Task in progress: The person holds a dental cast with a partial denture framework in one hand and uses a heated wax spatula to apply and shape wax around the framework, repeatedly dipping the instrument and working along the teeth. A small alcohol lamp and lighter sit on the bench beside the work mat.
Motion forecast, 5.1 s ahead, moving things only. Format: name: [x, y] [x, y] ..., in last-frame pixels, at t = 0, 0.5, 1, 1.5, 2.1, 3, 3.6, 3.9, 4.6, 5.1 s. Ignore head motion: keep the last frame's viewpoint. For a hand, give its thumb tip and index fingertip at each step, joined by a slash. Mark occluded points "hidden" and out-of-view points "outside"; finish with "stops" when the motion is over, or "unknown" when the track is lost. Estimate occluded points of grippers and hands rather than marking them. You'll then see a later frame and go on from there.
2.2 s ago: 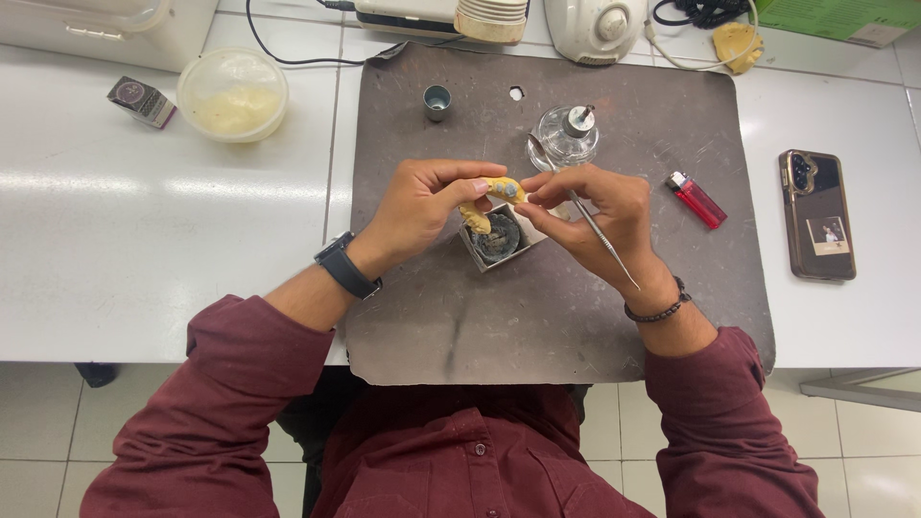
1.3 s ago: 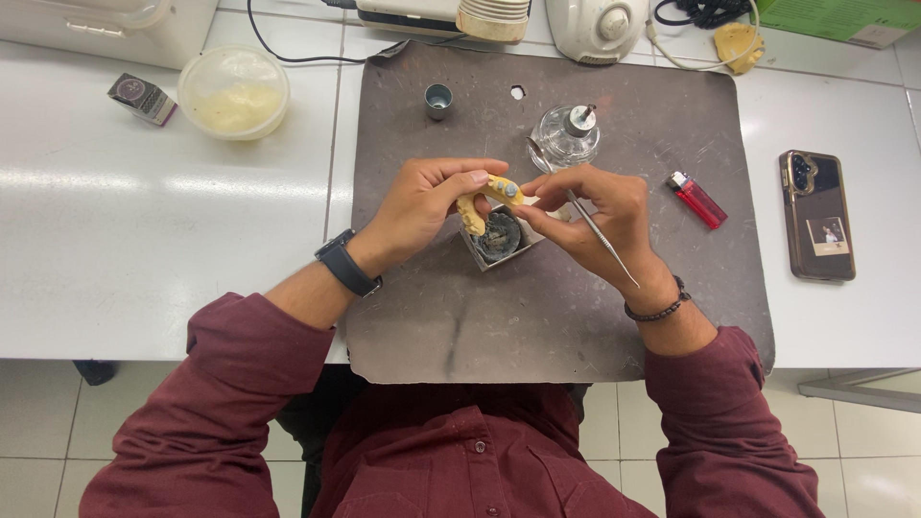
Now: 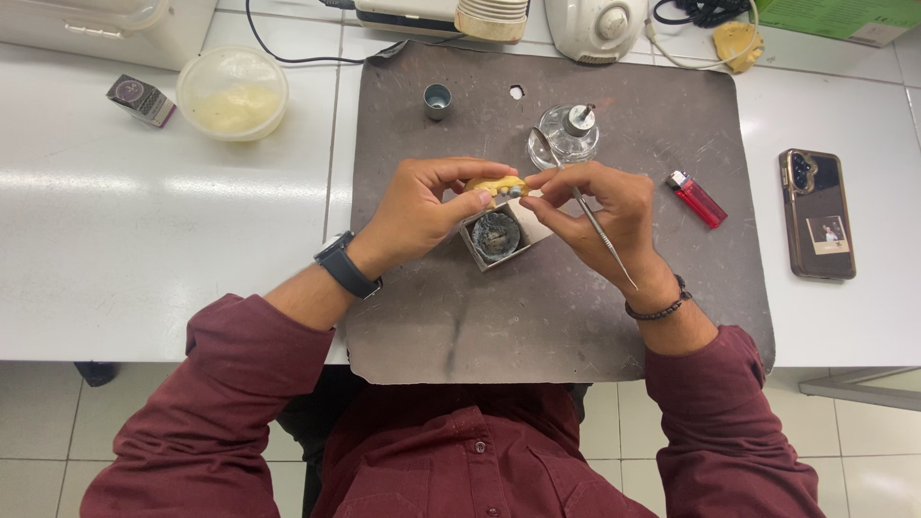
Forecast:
yellow dental cast: [497, 187] [490, 172] [483, 157] [482, 159] [482, 162] [477, 154] [488, 173] [495, 182] stops
metal wax spatula: [586, 210] [645, 214] [644, 169] [644, 164] [644, 165] [573, 247] [626, 188] [630, 202] [630, 212] [629, 213]
left hand: [491, 197]/[508, 175] [486, 181]/[494, 153] [486, 172]/[489, 138] [487, 177]/[489, 138] [490, 182]/[491, 144] [482, 174]/[482, 133] [491, 190]/[501, 153] [494, 203]/[507, 165] stops
right hand: [525, 199]/[546, 190] [602, 154]/[574, 161] [613, 129]/[631, 134] [619, 127]/[637, 136] [618, 129]/[637, 137] [530, 240]/[548, 237] [585, 174]/[598, 174] [578, 190]/[594, 187] [565, 193]/[590, 197] [564, 192]/[589, 198]

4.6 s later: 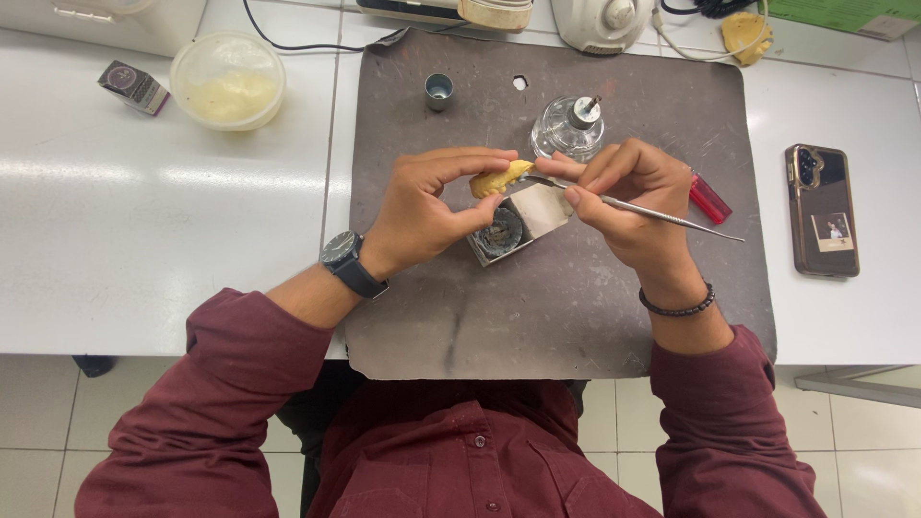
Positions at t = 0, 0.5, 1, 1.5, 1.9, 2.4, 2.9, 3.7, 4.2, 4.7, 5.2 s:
yellow dental cast: [499, 178] [499, 179] [499, 179] [500, 175] [494, 168] [493, 166] [492, 167] [488, 158] [488, 159] [497, 181] [495, 182]
metal wax spatula: [633, 207] [632, 208] [632, 207] [673, 187] [663, 173] [647, 170] [640, 162] [581, 250] [579, 247] [633, 214] [631, 216]
left hand: [495, 201]/[508, 164] [494, 203]/[510, 164] [495, 203]/[511, 164] [492, 198]/[508, 157] [487, 182]/[499, 148] [484, 178]/[494, 146] [483, 177]/[495, 146] [479, 172]/[488, 139] [478, 173]/[488, 139] [486, 195]/[501, 162] [484, 200]/[500, 168]
right hand: [568, 188]/[594, 192] [567, 186]/[592, 193] [569, 184]/[593, 189] [615, 146]/[637, 155] [628, 131]/[643, 138] [618, 133]/[628, 134] [609, 127]/[622, 125] [532, 241]/[544, 234] [533, 241]/[547, 232] [576, 200]/[592, 200] [568, 200]/[586, 200]

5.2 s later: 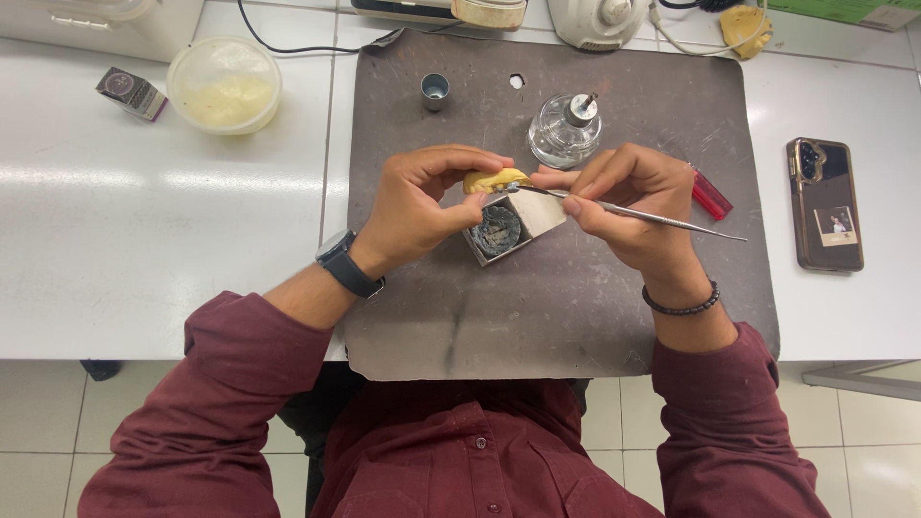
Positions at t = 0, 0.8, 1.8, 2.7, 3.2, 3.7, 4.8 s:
metal wax spatula: [630, 213] [628, 211] [647, 180] [623, 213] [628, 214] [650, 198] [638, 164]
left hand: [483, 199]/[498, 167] [484, 200]/[499, 168] [485, 183]/[496, 160] [487, 199]/[495, 165] [488, 198]/[495, 167] [494, 206]/[500, 146] [507, 219]/[516, 157]
right hand: [566, 198]/[584, 198] [566, 193]/[584, 195] [596, 152]/[611, 149] [561, 188]/[579, 192] [565, 186]/[583, 188] [586, 159]/[604, 160] [603, 123]/[617, 124]

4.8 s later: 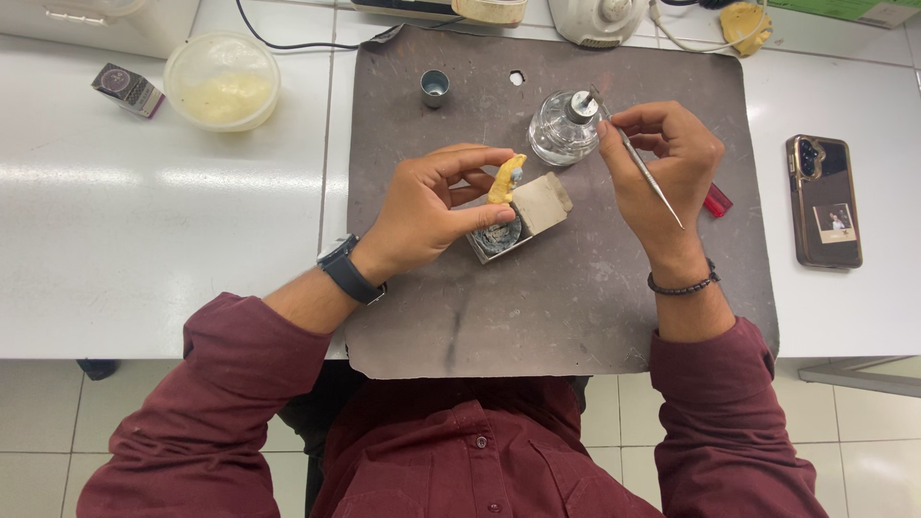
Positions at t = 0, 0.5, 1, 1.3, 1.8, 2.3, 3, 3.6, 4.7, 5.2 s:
yellow dental cast: [505, 180] [481, 147] [484, 149] [503, 178] [506, 189] [505, 190] [505, 190] [505, 191] [493, 167] [490, 167]
metal wax spatula: [638, 161] [586, 245] [598, 228] [644, 196] [634, 210] [629, 214] [627, 215] [627, 213] [657, 166] [651, 156]
left hand: [507, 216]/[516, 154] [489, 179]/[481, 120] [492, 181]/[485, 124] [507, 212]/[512, 151] [510, 222]/[519, 163] [510, 223]/[519, 163] [510, 222]/[520, 163] [511, 222]/[520, 162] [501, 198]/[497, 140] [499, 197]/[495, 138]
right hand: [603, 120]/[617, 121] [535, 242]/[547, 233] [550, 222]/[558, 219] [581, 180]/[600, 180] [564, 188]/[587, 192] [558, 193]/[578, 196] [555, 194]/[574, 197] [555, 190]/[576, 193] [615, 122]/[627, 121] [615, 120]/[631, 119]

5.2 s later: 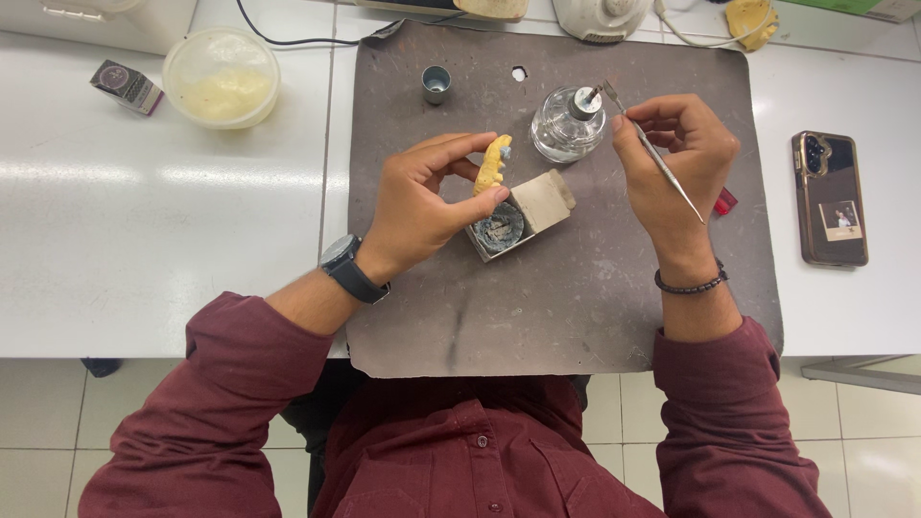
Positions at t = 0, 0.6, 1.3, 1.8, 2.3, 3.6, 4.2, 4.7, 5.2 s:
yellow dental cast: [492, 164] [498, 180] [485, 162] [480, 158] [484, 163] [508, 205] stops
metal wax spatula: [655, 152] [656, 152] [662, 164] [587, 241] [601, 228] [646, 216] stops
left hand: [501, 195]/[497, 134] [495, 206]/[507, 149] [499, 193]/[488, 130] [497, 185]/[485, 124] [501, 190]/[491, 125] [520, 237]/[528, 174] stops
right hand: [619, 116]/[634, 115] [619, 114]/[634, 114] [604, 129]/[619, 129] [535, 233]/[545, 227] [549, 220]/[561, 215] [569, 192]/[596, 201] [564, 194]/[589, 203] stops

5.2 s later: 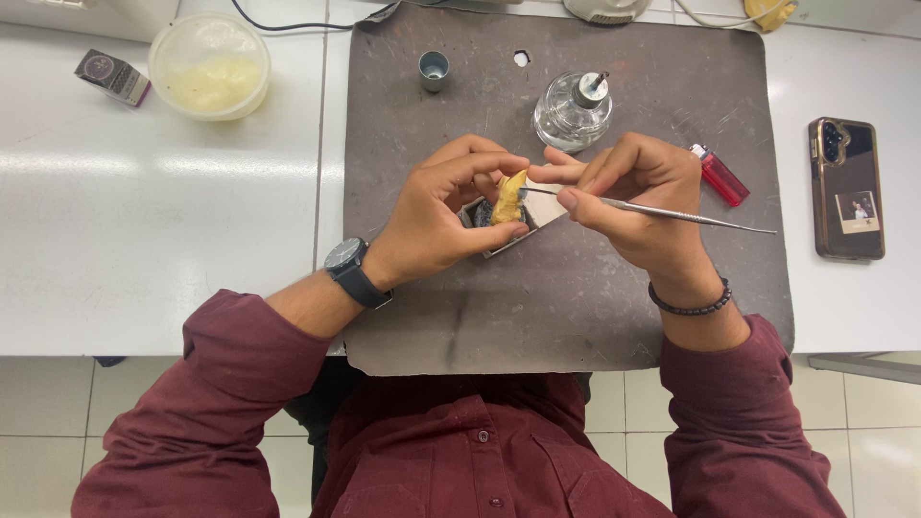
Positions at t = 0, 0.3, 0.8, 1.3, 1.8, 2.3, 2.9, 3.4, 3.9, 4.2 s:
yellow dental cast: [509, 199] [509, 198] [507, 192] [501, 189] [509, 253] [514, 214] [467, 130] [474, 142] [506, 192] [509, 200]
metal wax spatula: [648, 210] [647, 210] [684, 181] [658, 144] [657, 146] [659, 143] [594, 234] [597, 227] [653, 197] [651, 205]
left hand: [521, 232]/[531, 165] [521, 232]/[530, 166] [519, 225]/[525, 157] [509, 219]/[522, 154] [491, 279]/[548, 234] [510, 247]/[537, 179] [486, 160]/[471, 87] [496, 174]/[480, 104] [522, 228]/[514, 163] [524, 233]/[522, 173]
right hand: [566, 185]/[592, 196] [567, 186]/[593, 194] [605, 137]/[629, 146] [630, 107]/[640, 110] [627, 107]/[639, 110] [626, 106]/[639, 108] [541, 224]/[554, 222] [544, 220]/[559, 212] [589, 180]/[611, 181] [578, 183]/[605, 191]

